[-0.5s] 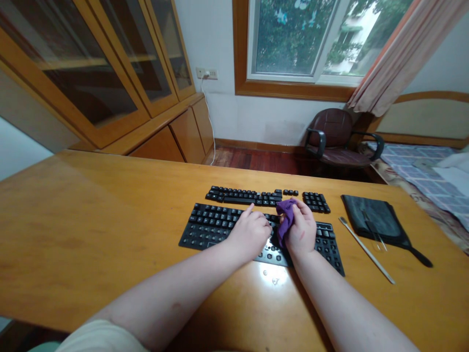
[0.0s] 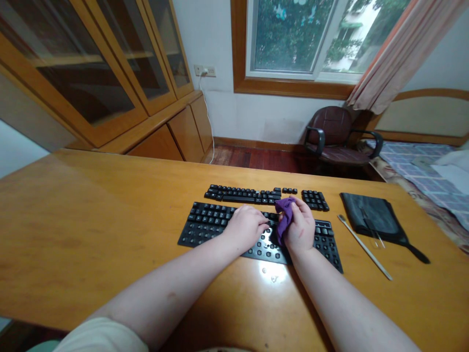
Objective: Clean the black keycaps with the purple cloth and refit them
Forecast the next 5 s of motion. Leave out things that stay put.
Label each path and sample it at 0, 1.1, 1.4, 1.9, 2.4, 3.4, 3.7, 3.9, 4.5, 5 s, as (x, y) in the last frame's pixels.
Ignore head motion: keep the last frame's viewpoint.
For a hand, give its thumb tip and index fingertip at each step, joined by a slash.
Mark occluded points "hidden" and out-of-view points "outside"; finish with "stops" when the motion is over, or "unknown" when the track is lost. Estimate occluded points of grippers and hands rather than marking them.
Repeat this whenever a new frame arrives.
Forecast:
purple cloth: (284, 215) (283, 216) (282, 216) (285, 217) (303, 216) (298, 219) (298, 219) (298, 220) (287, 220) (284, 223)
wide black keycap: (277, 190) (277, 190) (277, 190) (277, 190) (277, 190) hidden hidden hidden (277, 204) (275, 210)
left hand: (270, 227)/(270, 223) (272, 234)/(271, 234) (272, 237)/(269, 235) (280, 271)/(283, 229) (269, 268)/(272, 231) (279, 189)/(279, 187) (279, 188)/(282, 186) (277, 187)/(280, 185) (271, 218)/(276, 203) (270, 213)/(273, 203)
right hand: (293, 203)/(291, 197) (292, 203)/(290, 197) (292, 203)/(289, 198) (295, 204)/(292, 199) (320, 204)/(316, 197) (305, 202)/(301, 199) (306, 202)/(303, 199) (306, 203)/(302, 199) (289, 205)/(286, 197) (286, 215)/(279, 205)

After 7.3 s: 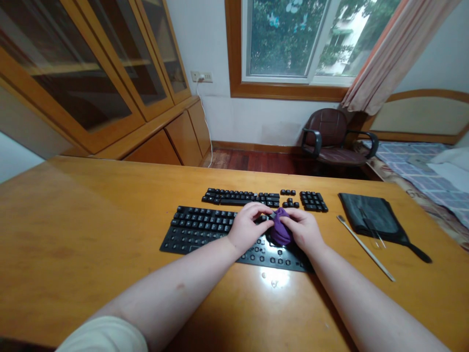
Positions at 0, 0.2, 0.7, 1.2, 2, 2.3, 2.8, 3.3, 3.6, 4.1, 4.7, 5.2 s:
left hand: (273, 222)/(272, 215) (270, 219)/(274, 212) (273, 220)/(276, 212) (270, 215)/(274, 211) (273, 220)/(272, 213) (270, 220)/(270, 212) (271, 219)/(270, 211) (271, 223)/(278, 221) (269, 222)/(277, 217) (271, 222)/(277, 212) (267, 217)/(272, 210) (263, 234)/(270, 233)

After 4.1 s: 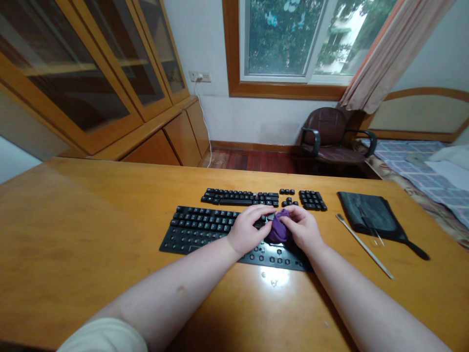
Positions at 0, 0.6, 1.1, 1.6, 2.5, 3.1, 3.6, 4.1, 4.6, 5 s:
purple cloth: (278, 228) (281, 224) (281, 224) (281, 224) (298, 229) (299, 237) (285, 231) (277, 234) stops
small black keycap: (282, 191) (282, 191) (282, 191) (282, 191) (282, 191) (275, 199) (267, 208) (266, 218) stops
left hand: (270, 221)/(276, 212) (267, 217)/(272, 209) (262, 234)/(270, 232) (261, 233)/(264, 233) (267, 204)/(264, 206) (283, 194)/(282, 190) (266, 212)/(267, 206) (268, 225)/(269, 218) stops
right hand: (279, 217)/(280, 216) (282, 215)/(282, 213) (283, 214)/(284, 213) (284, 213)/(284, 212) (302, 215)/(298, 217) (301, 222)/(293, 223) (289, 218)/(286, 210) (276, 220)/(270, 215) (275, 225)/(275, 222) (274, 225)/(275, 221)

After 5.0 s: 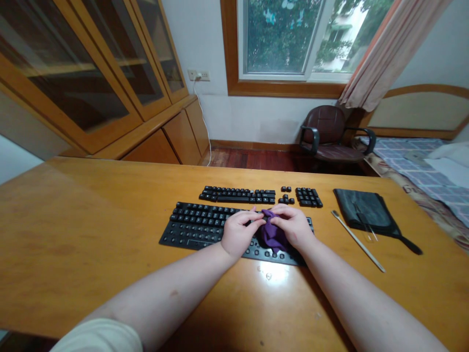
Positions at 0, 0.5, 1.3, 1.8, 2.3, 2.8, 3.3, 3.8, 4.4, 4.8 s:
purple cloth: (273, 231) (274, 229) (273, 228) (271, 231) (272, 231) (271, 233) (272, 231) (274, 232) (294, 211) (293, 211)
small black keycap: (264, 216) (266, 213) (265, 212) (265, 215) (265, 215) (265, 215) (265, 216) (267, 213) (269, 228) hidden
left hand: (262, 220)/(264, 217) (263, 220)/(265, 212) (263, 218)/(262, 208) (262, 220)/(261, 215) (262, 219)/(262, 213) (261, 223)/(266, 216) (262, 223)/(266, 213) (263, 218)/(265, 211) (269, 232)/(276, 225) (269, 234)/(272, 234)
right hand: (269, 221)/(270, 217) (274, 212)/(272, 210) (270, 218)/(269, 209) (269, 221)/(269, 218) (270, 218)/(271, 216) (266, 222)/(269, 215) (268, 217)/(270, 215) (269, 218)/(272, 213) (311, 194)/(310, 194) (308, 195)/(307, 194)

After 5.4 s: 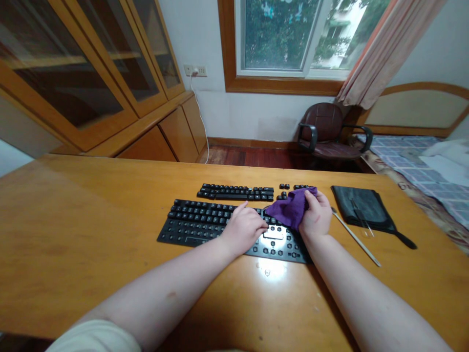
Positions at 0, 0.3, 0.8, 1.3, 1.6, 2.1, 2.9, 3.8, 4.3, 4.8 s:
purple cloth: (291, 208) (291, 208) (291, 208) (293, 212) (289, 224) (309, 218) hidden (277, 209) (265, 220) (261, 219)
small black keycap: (281, 186) (281, 186) (281, 186) (281, 186) (281, 186) (281, 186) hidden (261, 206) (263, 208) (263, 211)
left hand: (267, 229)/(267, 229) (265, 230)/(267, 232) (267, 232)/(268, 234) (269, 233)/(270, 236) (270, 230)/(270, 232) (266, 225)/(268, 227) (265, 224)/(267, 227) (258, 211)/(256, 201) (260, 213)/(257, 206) (260, 215)/(257, 210)
right hand: (307, 192)/(306, 192) (307, 192)/(306, 191) (307, 192)/(306, 191) (303, 198)/(299, 199) (297, 203)/(299, 209) (286, 192)/(289, 189) (284, 182)/(284, 181) (279, 201)/(276, 196) (271, 205)/(265, 202) (265, 214)/(259, 203)

